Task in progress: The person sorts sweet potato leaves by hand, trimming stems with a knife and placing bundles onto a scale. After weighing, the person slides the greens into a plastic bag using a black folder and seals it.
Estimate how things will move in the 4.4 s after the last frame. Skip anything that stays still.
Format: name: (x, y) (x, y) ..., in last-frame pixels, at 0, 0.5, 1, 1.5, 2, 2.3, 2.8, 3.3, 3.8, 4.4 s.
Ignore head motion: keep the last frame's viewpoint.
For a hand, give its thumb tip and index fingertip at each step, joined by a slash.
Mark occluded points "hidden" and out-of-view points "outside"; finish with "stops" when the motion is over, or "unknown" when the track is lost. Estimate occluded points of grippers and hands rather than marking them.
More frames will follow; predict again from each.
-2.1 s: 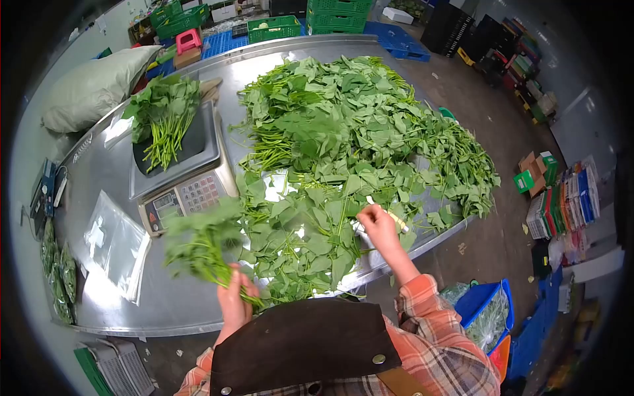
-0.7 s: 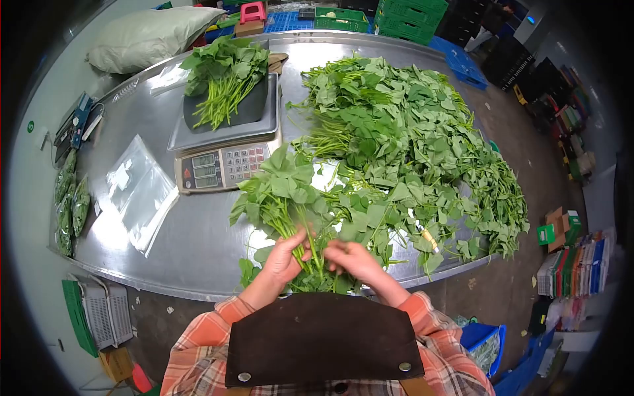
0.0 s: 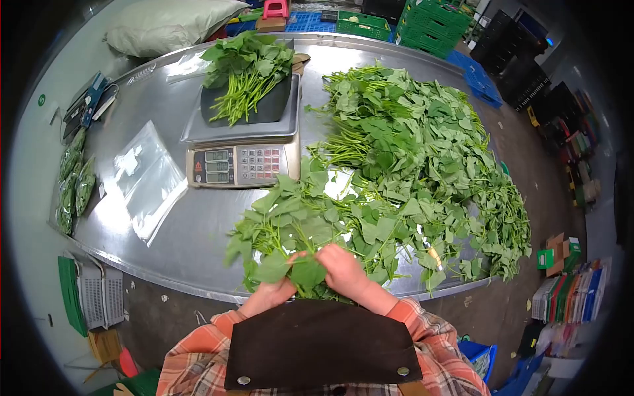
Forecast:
bunch of sweet potato leaves: (275, 233) (273, 220) (198, 215) (230, 207) (251, 221) (239, 225) (240, 197) (256, 191) (202, 206) (249, 216)
left hand: (292, 256)/(302, 254) (310, 257)/(314, 255) (251, 218)/(256, 216) (274, 230)/(284, 229) (307, 236)/(308, 233) (287, 231)/(280, 236) (283, 228)/(284, 224) (296, 238)/(298, 234) (244, 220)/(247, 217) (286, 233)/(292, 230)
right hand: (326, 265)/(318, 257) (316, 253)/(317, 246) (349, 206)/(347, 193) (379, 204)/(379, 207) (325, 247)/(324, 239) (353, 227)/(345, 230) (337, 239)/(330, 241) (333, 238)/(328, 232) (355, 233)/(364, 225) (356, 241)/(357, 250)

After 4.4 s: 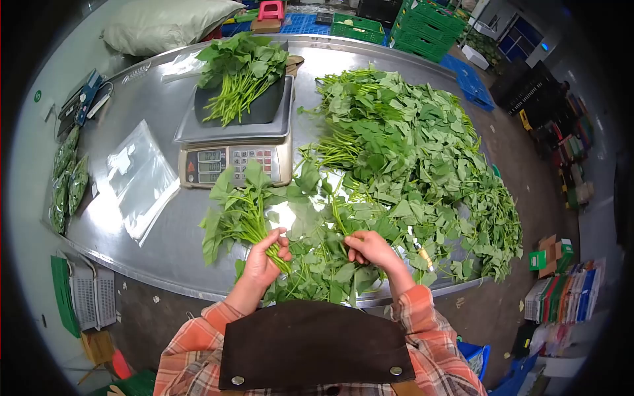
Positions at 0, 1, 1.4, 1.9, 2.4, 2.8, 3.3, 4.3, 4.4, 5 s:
bunch of sweet potato leaves: (241, 216) (253, 213) (225, 200) (246, 190) (141, 91) (238, 61) hidden hidden hidden hidden
left hand: (277, 233)/(283, 230) (305, 242)/(302, 239) (265, 220)/(267, 220) (270, 218)/(277, 217) (196, 92)/(203, 98) (247, 81)/(221, 82) (209, 87)/(192, 86) (202, 90)/(204, 88) (209, 85)/(211, 85) (223, 78)/(220, 75)
right hand: (347, 241)/(348, 251) (309, 234)/(303, 233) (357, 238)/(347, 241) (288, 268)/(281, 247) (307, 251)/(302, 256) (305, 243)/(301, 244) (290, 263)/(286, 257) (262, 169)/(277, 157) (232, 112)/(243, 112) (235, 55)/(240, 55)

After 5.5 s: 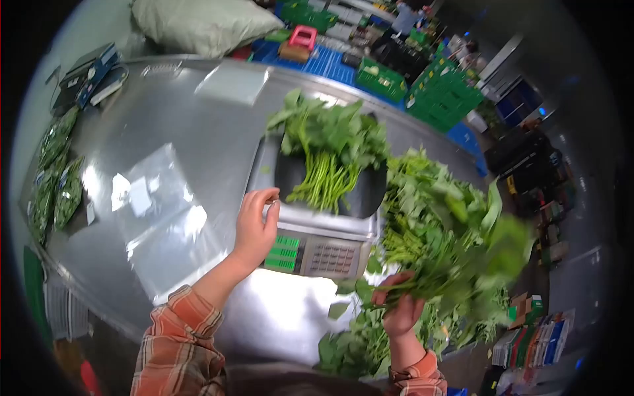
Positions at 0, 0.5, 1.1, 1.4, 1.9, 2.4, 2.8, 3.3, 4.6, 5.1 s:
large bundle of sweet potato leaves: (329, 148) (329, 148) (329, 148) (329, 148) (329, 148) (329, 148) (329, 148) (330, 161) (210, 319) (215, 308)
black flexible folder sheet: (362, 190) (362, 190) (362, 190) (362, 190) (362, 190) (362, 190) (362, 190) (343, 210) (241, 319) (244, 308)
small handful of sweet potato leaves: (464, 252) (298, 337) (303, 323) (316, 325) stops
single sweet potato sprig: hidden hidden hidden (326, 314) (385, 136) hidden hidden hidden hidden hidden
left hand: (277, 206)/(275, 193) (239, 311)/(241, 305) (239, 283)/(243, 280) (249, 283)/(254, 281) (240, 291)/(246, 289) (217, 266)/(223, 263) (231, 201)/(232, 197) (272, 169)/(269, 167) (182, 315)/(185, 307) (192, 327)/(191, 313)
right hand: (405, 293)/(399, 276) (320, 368)/(326, 363) (319, 361)/(329, 359) (349, 347)/(347, 345) (364, 177)/(367, 177) (407, 228)/(410, 218) (413, 215)/(414, 199) (379, 212)/(371, 204) (193, 367)/(196, 360) (161, 316)/(166, 304)

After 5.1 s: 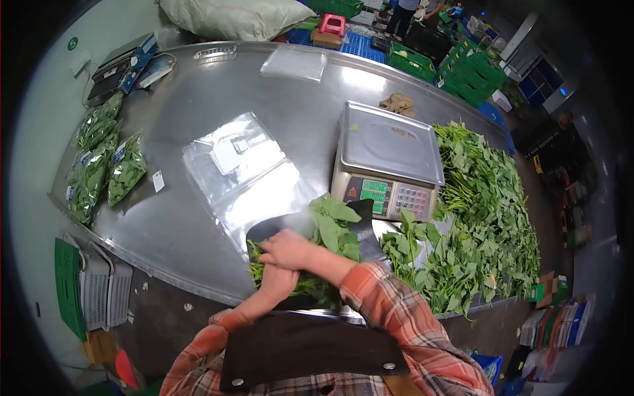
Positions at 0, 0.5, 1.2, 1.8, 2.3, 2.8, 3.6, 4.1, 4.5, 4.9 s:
large bundle of sweet potato leaves: (319, 247) (326, 264) (312, 259) (329, 274) (335, 275) (340, 277) (329, 308) (322, 303) (305, 289) hidden
black flexible folder sheet: (349, 243) (348, 240) (327, 239) (335, 259) (350, 269) (362, 278) (346, 322) (355, 317) (358, 307) (366, 311)
left hand: (296, 269)/(296, 255) (303, 277)/(301, 265) (315, 312)/(312, 304) (325, 307)/(321, 292) unknown
right hand: (264, 261)/(267, 251) (324, 289)/(319, 254) (323, 261)/(320, 234) (336, 302)/(321, 282) unknown

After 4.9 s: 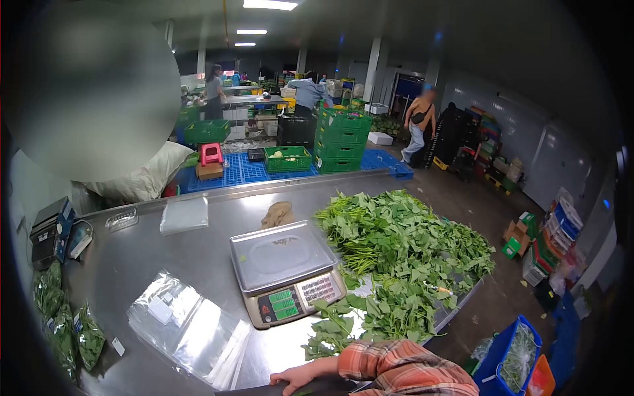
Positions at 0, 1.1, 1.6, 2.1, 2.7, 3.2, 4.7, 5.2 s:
large bundle of sweet potato leaves: hidden hidden (272, 374) (247, 352) (218, 320) (223, 315) (220, 363) (272, 380)
black flexible folder sheet: (312, 388) (301, 386) (315, 381) (287, 368) (276, 349) (282, 346) (245, 368) (283, 388)
clear plastic bag: hidden (178, 332) (179, 328) (193, 325) (158, 319) (146, 342) (213, 347) (270, 376)
left hand: outside/(267, 394) (214, 367)/(207, 357) (206, 339)/(206, 336) (221, 349)/(223, 349) (168, 332)/(166, 329) (189, 352)/(190, 352) (176, 353)/(171, 335) outside/(241, 376)
right hand: (284, 394)/(272, 385) outside/(311, 379) (315, 395)/(322, 371) (282, 380)/(276, 340) (258, 351)/(260, 323) (264, 351)/(264, 322) (242, 332)/(257, 332) (274, 316)/(283, 328)

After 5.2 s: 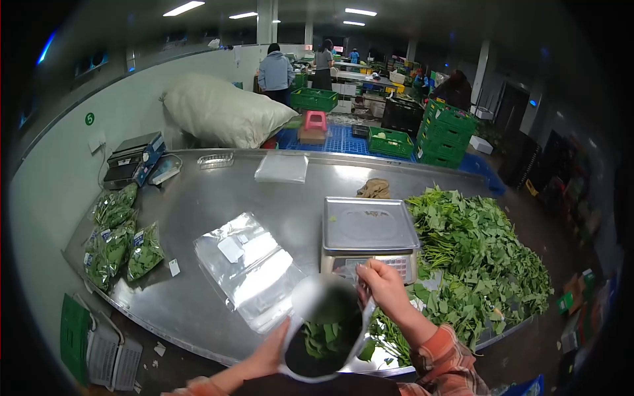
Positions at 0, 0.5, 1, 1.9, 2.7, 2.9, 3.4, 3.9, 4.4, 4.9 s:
large bundle of sweet potato leaves: (325, 332) (319, 320) (324, 294) (320, 293) (334, 318) (319, 289) (292, 334) (287, 339) (290, 340) (282, 350)
black flexible folder sheet: (322, 348) (343, 326) (326, 315) (377, 211) stops
clear plastic bag: (325, 327) (321, 323) (318, 323) (318, 284) (330, 309) (318, 280) (293, 344) (289, 351) (293, 352) (286, 363)
left hand: (300, 356)/(294, 320) (291, 333)/(284, 297) (309, 332)/(295, 293) (295, 267)/(296, 265) (258, 292)/(263, 289) (249, 270)/(252, 269) (257, 389)/(260, 381) outside outside outside
right hand: (358, 269)/(361, 282) (358, 297)/(370, 309) (340, 312)/(338, 303) (357, 242)/(353, 241) (366, 273)/(364, 273) (362, 239)/(356, 229) (365, 382)/(362, 383) (346, 386)/(345, 390) (363, 384)/(363, 387) outside

